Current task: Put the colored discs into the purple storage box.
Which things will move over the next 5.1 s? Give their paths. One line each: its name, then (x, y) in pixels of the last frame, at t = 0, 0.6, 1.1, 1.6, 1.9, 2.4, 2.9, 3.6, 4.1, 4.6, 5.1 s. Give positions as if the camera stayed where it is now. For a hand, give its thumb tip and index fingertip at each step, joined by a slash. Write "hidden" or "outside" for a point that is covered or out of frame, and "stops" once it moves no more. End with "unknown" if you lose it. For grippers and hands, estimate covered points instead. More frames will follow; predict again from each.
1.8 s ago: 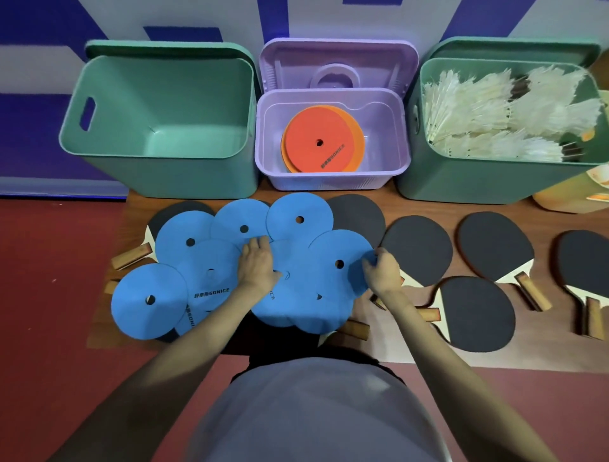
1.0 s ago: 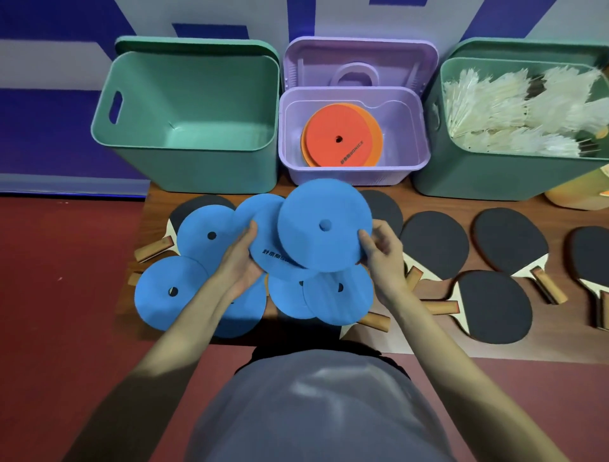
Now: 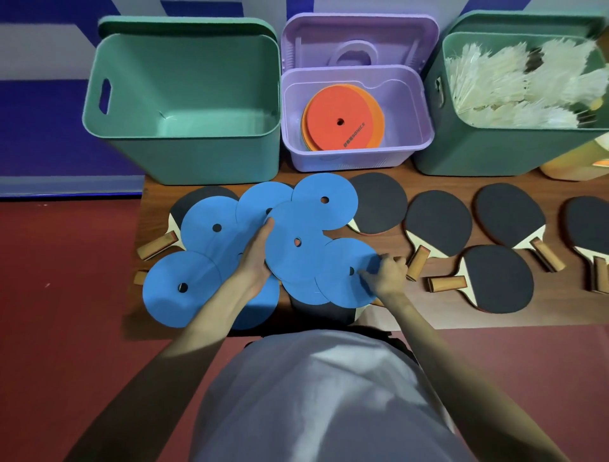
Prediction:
blue flat disc: (298, 242) (279, 225) hidden hidden hidden hidden hidden hidden hidden hidden hidden
blue flat disc: (350, 271) (337, 211) (297, 240) (267, 240) (265, 238) (259, 229) hidden hidden hidden hidden hidden
blue flat disc: (306, 288) (306, 288) (306, 288) (306, 288) (313, 267) (317, 218) (284, 225) (276, 203) (274, 194) (274, 196) hidden
blue flat disc: (324, 200) (324, 200) (324, 200) (324, 200) (324, 200) (324, 200) (324, 200) (324, 200) (324, 203) (325, 169) (315, 175)
left hand: (274, 217)/(290, 219) (247, 198)/(277, 201) (258, 213)/(289, 217) (229, 215)/(254, 216) (227, 214)/(253, 215) (224, 207)/(249, 206) (243, 201)/(276, 205) (244, 188)/(266, 190) (243, 180)/(266, 185) (241, 177)/(267, 180) (266, 156)/(298, 156)
right hand: (357, 272)/(382, 264) (368, 203)/(371, 195) (323, 222)/(326, 213) (330, 260)/(346, 253) (326, 267)/(347, 247) (350, 199)/(352, 190) (311, 217)/(320, 209) (336, 205)/(355, 188) (346, 196)/(355, 184) (353, 165)/(355, 157) (338, 169)/(342, 152)

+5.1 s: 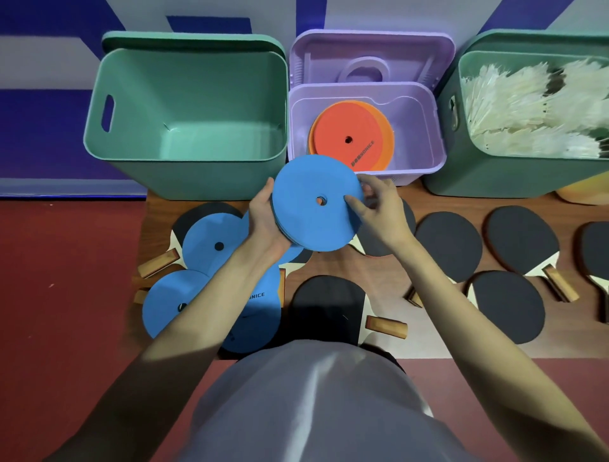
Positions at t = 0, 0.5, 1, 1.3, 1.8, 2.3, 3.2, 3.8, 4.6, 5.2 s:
blue flat disc: (321, 201) (366, 130) (354, 134) stops
blue flat disc: (179, 305) (179, 305) (179, 305) (179, 305) (179, 305) (179, 305) (196, 316) (216, 276) hidden hidden
blue flat disc: (259, 288) (259, 288) (259, 288) (259, 288) (259, 288) (259, 288) (266, 258) (255, 260) (238, 273) (219, 276)
left hand: (271, 182)/(304, 181) (332, 99)/(345, 112) (317, 134)/(323, 131) (326, 133)/(326, 121) (272, 201)/(279, 200) (190, 295)/(177, 272) (191, 301)/(182, 298) (188, 256)/(225, 245) (204, 266)/(224, 255) (185, 263)/(208, 253)
right hand: (345, 195)/(349, 177) (396, 127)/(394, 122) (379, 128)/(379, 124) (383, 136)/(380, 129) (333, 206)/(325, 185) (255, 276)/(268, 244) (288, 248)/(292, 235) (278, 250)/(281, 235) (283, 234)/(309, 220) (296, 226)/(301, 219)

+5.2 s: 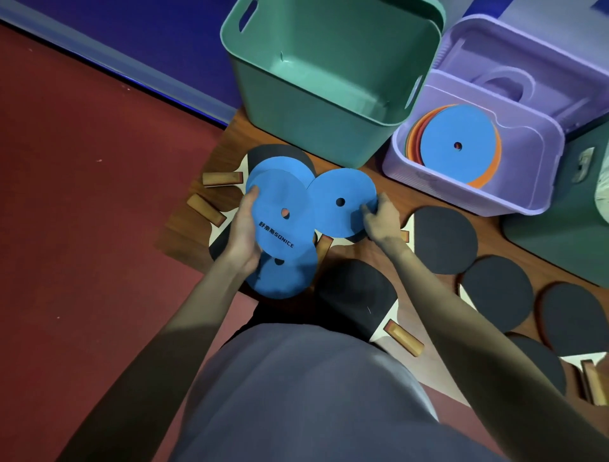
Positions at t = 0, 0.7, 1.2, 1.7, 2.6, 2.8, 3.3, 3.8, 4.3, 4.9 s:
blue flat disc: (341, 202) (291, 223) (258, 238) (225, 251) hidden hidden hidden hidden hidden hidden
blue flat disc: (281, 264) (281, 264) (281, 264) (277, 263) (264, 239) (255, 239) (245, 223) (249, 220) (247, 221) (312, 217)
blue flat disc: (283, 170) (283, 170) (283, 170) (283, 170) (283, 170) (283, 170) (283, 170) (283, 190) (285, 187) (367, 202)
left hand: (261, 186)/(283, 188) (254, 194)/(281, 196) (213, 219)/(242, 217) (175, 241)/(207, 231) (212, 220)/(247, 218) (203, 222)/(237, 221) (198, 206)/(228, 204) (204, 196)/(238, 197) (206, 195)/(238, 197) (283, 181)/(308, 190)
right hand: (364, 205)/(370, 201) (321, 227)/(318, 226) (306, 232)/(316, 226) (299, 257)/(314, 242) (298, 228)/(292, 223) (290, 227)/(291, 222) (304, 200)/(323, 182) (304, 200)/(322, 181) (316, 194)/(324, 182) (403, 216)/(406, 200)

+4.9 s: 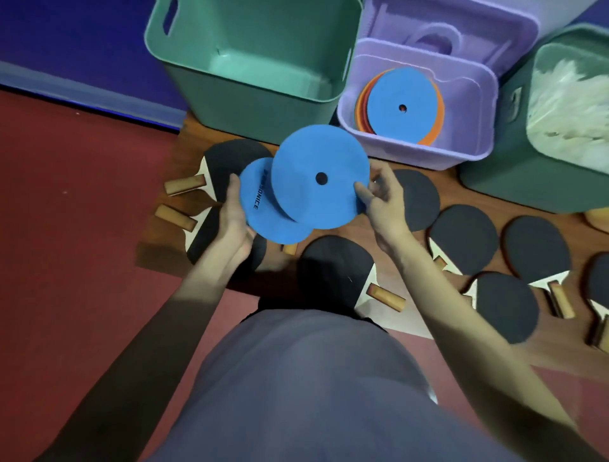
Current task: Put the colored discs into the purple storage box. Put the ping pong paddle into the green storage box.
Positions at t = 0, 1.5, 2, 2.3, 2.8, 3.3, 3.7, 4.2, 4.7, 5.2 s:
blue flat disc: (322, 178) (408, 101) (405, 105) stops
black ping pong paddle: (228, 169) (228, 169) (228, 169) (228, 169) (228, 169) (233, 172) (232, 172) (261, 119) (269, 14) (272, 69)
black ping pong paddle: (310, 190) (310, 190) (310, 190) (310, 190) (310, 190) (310, 188) (307, 188) (344, 103) outside (307, 13)
left hand: (239, 174)/(266, 178) (367, 90)/(374, 87) (389, 102)/(398, 93) (320, 161)/(328, 157) (211, 194)/(205, 164) (199, 188)/(191, 175) (209, 185)/(195, 173) (211, 145)/(203, 122) (238, 26)/(213, 25) (250, 72)/(231, 63)
right hand: (357, 184)/(357, 169) (435, 107)/(439, 114) (419, 125)/(423, 107) (365, 197)/(366, 184) (286, 228)/(307, 227) (287, 221)/(301, 235) (286, 222)/(288, 243) (299, 175)/(296, 202) (326, 43)/(342, 74) (321, 54)/(336, 74)

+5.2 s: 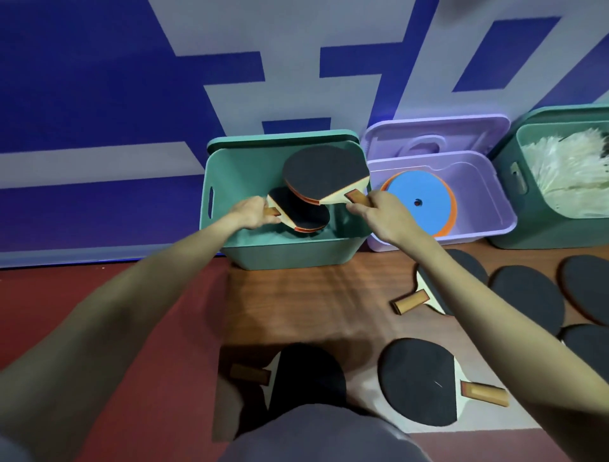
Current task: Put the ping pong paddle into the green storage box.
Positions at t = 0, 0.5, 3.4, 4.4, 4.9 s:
black ping pong paddle: (297, 210) (289, 223) hidden hidden hidden
black ping pong paddle: (327, 175) (311, 182) (292, 259) stops
black ping pong paddle: (302, 381) (302, 381) (376, 339) (334, 230) (273, 202)
black ping pong paddle: (422, 382) (422, 382) (422, 375) (366, 303) (372, 196)
left hand: (282, 220)/(264, 219) (247, 231)/(251, 223) (339, 356)/(334, 343) (310, 279)/(287, 268) (255, 226)/(233, 224)
right hand: (350, 203)/(370, 216) (334, 206)/(353, 216) (468, 394)/(474, 376) (415, 345)/(423, 335) (389, 254)/(406, 267)

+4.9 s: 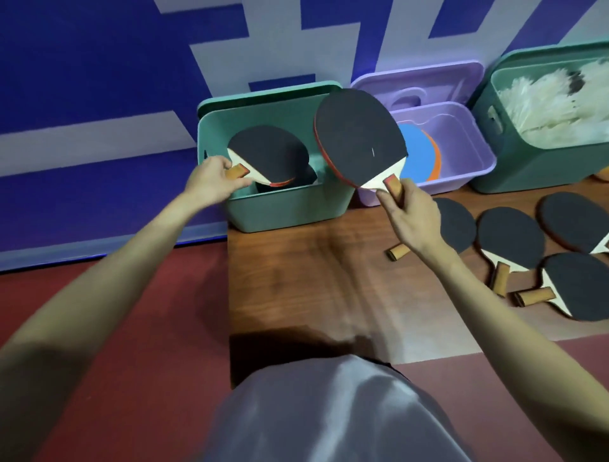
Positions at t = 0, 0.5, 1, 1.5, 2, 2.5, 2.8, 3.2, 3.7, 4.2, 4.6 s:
black ping pong paddle: (267, 156) (288, 165) (278, 183) hidden hidden hidden hidden hidden hidden hidden hidden
black ping pong paddle: (361, 140) (330, 115) (299, 155) (285, 168) stops
black ping pong paddle: (446, 227) (446, 227) (446, 227) (446, 227) (446, 227) (446, 227) (446, 227) (442, 226) (446, 225) (444, 222) (365, 169)
black ping pong paddle: (510, 240) (510, 240) (510, 240) (510, 240) (510, 240) (510, 240) (510, 240) (510, 238) (521, 236) (520, 217) (428, 158)
left hand: (252, 180)/(232, 180) (274, 180)/(258, 176) (251, 196)/(246, 194) (242, 168)/(243, 168) (277, 173)/(284, 168) (369, 224)/(376, 222) (401, 236)/(403, 227) (415, 250)/(403, 236) (431, 245)/(414, 239) (423, 250)/(403, 241) (344, 210)/(324, 203)
right hand: (381, 189)/(398, 200) (350, 151)/(367, 163) (322, 160)/(334, 164) (304, 182)/(304, 181) (340, 174)/(340, 164) (442, 265)/(462, 248) (488, 279)/(504, 264) (491, 271)/(509, 271) (507, 260)/(509, 269) (509, 260)/(520, 271) (423, 213)/(440, 221)

